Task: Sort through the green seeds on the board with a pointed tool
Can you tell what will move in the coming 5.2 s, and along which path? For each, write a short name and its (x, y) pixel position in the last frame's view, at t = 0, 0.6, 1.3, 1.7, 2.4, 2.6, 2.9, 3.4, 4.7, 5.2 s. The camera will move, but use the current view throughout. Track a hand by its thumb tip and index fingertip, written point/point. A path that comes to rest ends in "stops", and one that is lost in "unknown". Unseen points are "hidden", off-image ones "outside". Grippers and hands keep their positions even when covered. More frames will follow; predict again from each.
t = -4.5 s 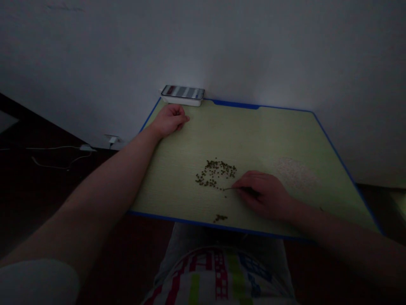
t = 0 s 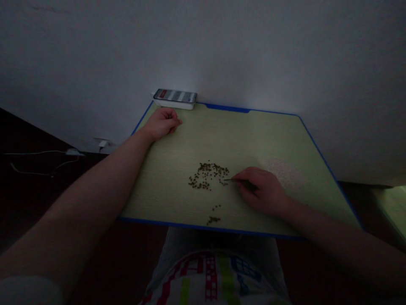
thin clear plastic scraper: (232, 180) (232, 184) (223, 191) (228, 190) (214, 189) (210, 191) (206, 198) (232, 197) (221, 217) (224, 216)
right hand: (239, 182)/(232, 180) (239, 187)/(232, 187) (232, 194)/(221, 194) (238, 194)/(228, 193) (223, 195)/(213, 190) (222, 194)/(211, 191) (218, 197)/(207, 199) (240, 200)/(234, 201) (230, 213)/(219, 214) (236, 214)/(224, 215)

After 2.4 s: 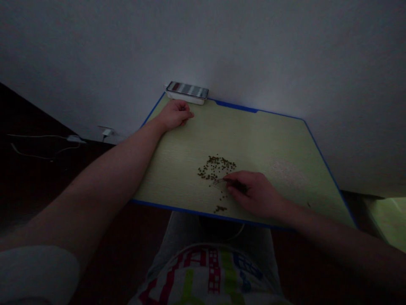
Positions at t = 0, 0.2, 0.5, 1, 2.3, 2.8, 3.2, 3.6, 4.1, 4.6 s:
thin clear plastic scraper: (222, 180) (218, 182) (214, 188) (239, 189) (228, 207) (230, 207) (232, 209) (203, 209) (190, 185) (210, 185)
right hand: (231, 186)/(221, 182) (229, 186)/(219, 183) (226, 188)/(215, 190) (246, 193)/(241, 193) (237, 203)/(226, 204) (242, 205)/(229, 206) (245, 210)/(233, 212) (221, 226)/(203, 213) (183, 202)/(178, 196) (204, 202)/(200, 188)

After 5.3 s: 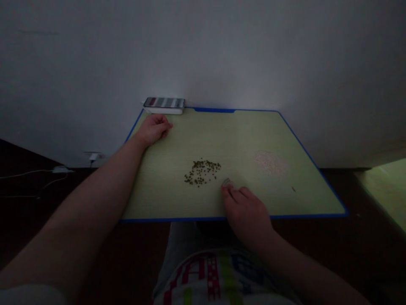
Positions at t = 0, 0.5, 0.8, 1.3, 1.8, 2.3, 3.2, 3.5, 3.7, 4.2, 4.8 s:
thin clear plastic scraper: (226, 183) (233, 184) (214, 187) (247, 163) (220, 183) (216, 183) (230, 171) (241, 156) (242, 146) (247, 161) (245, 149)
right hand: (231, 199)/(221, 187) (244, 199)/(230, 189) (221, 203)/(211, 192) (255, 174)/(246, 167) (232, 194)/(219, 187) (227, 196)/(216, 190) (240, 184)/(227, 176) (250, 165)/(239, 158) (251, 148)/(243, 146) (254, 162)/(250, 169) (252, 146)/(247, 148)

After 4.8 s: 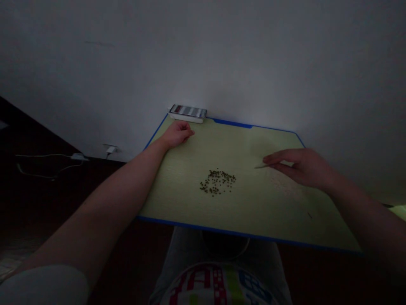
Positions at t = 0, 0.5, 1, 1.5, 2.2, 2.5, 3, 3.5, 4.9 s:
thin clear plastic scraper: (263, 166) (223, 191) (221, 190) (219, 189) (216, 189) (218, 187) (217, 184) (217, 186) (187, 179)
right hand: (271, 164)/(265, 165) (227, 198)/(218, 191) (226, 196)/(218, 191) (224, 194)/(216, 189) (220, 194)/(211, 189) (222, 192)/(214, 187) (218, 188)/(211, 183) (220, 190)/(213, 183) (197, 178)/(188, 180)

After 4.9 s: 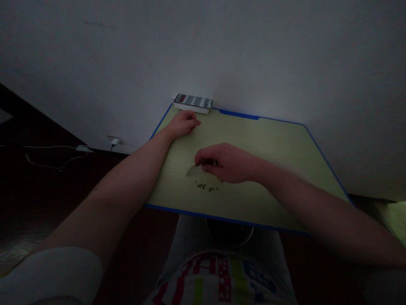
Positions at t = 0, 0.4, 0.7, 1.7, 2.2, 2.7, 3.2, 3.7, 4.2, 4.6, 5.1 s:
thin clear plastic scraper: (193, 169) (186, 191) (205, 195) (243, 211) (198, 206) (237, 208) (241, 213) (254, 211) (237, 193) (235, 189) (234, 187)
right hand: (204, 169)/(195, 170) (191, 181)/(181, 190) (209, 187)/(201, 192) (251, 210)/(244, 210) (204, 202)/(191, 210) (243, 201)/(231, 204) (251, 214)/(241, 215) (273, 223)/(259, 216) (252, 205)/(236, 196) (248, 201)/(233, 194) (248, 201)/(235, 191)

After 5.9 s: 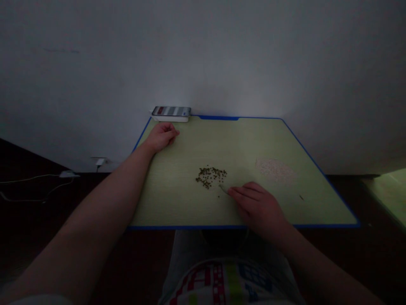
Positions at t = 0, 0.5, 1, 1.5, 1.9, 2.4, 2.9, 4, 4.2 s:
thin clear plastic scraper: (225, 189) (225, 205) (211, 201) (230, 188) (212, 192) (224, 187) (224, 184) (229, 185) (228, 183)
right hand: (238, 198)/(224, 193) (241, 211)/(227, 207) (224, 211)/(212, 205) (238, 202)/(228, 193) (217, 203)/(209, 194) (231, 201)/(220, 192) (232, 196)/(221, 187) (237, 197)/(227, 187) (235, 195)/(225, 186)

